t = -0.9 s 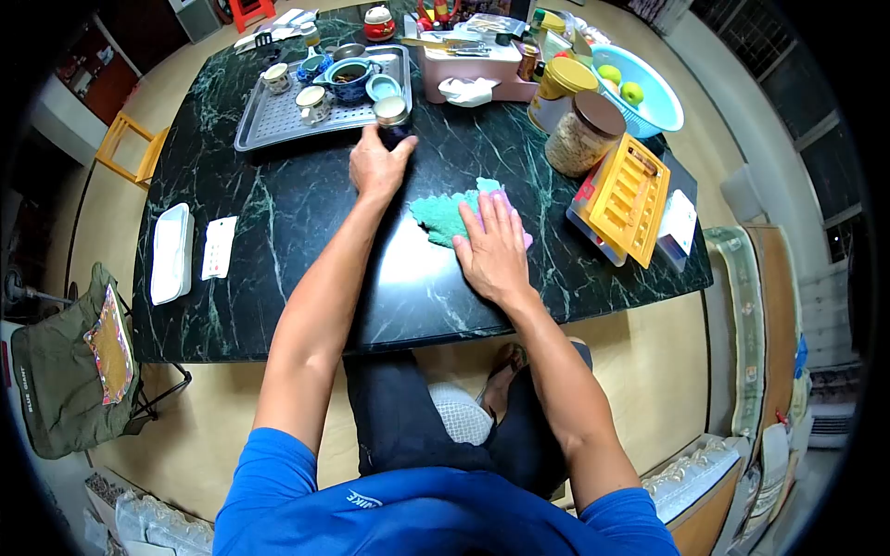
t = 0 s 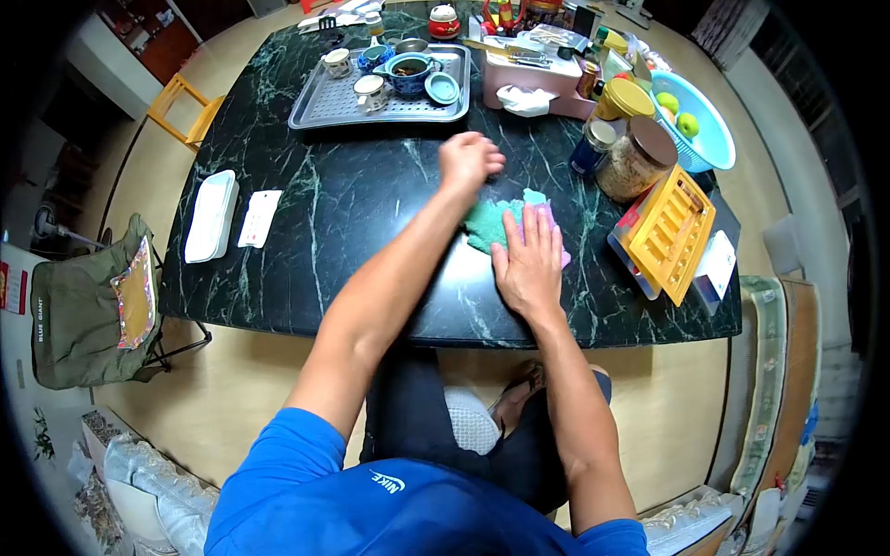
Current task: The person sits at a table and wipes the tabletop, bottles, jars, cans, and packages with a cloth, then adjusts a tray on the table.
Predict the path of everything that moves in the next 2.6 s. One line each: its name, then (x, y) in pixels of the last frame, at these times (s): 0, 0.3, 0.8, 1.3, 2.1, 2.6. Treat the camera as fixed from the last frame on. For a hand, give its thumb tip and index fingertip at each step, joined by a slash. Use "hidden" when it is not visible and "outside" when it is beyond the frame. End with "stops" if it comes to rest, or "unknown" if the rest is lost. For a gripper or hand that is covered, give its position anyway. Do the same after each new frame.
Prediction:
metal tray with tea set: (382, 88) (382, 88) (380, 86) (378, 103) (393, 247) (392, 247)
green and purple cloth: (506, 224) (505, 224) (502, 224) (506, 225) (550, 227) (525, 256)
left hand: (484, 142)/(483, 136) (392, 114)/(395, 119) (395, 111)/(392, 118) (377, 137)/(377, 141) (348, 285)/(346, 287) (314, 266)/(313, 271)

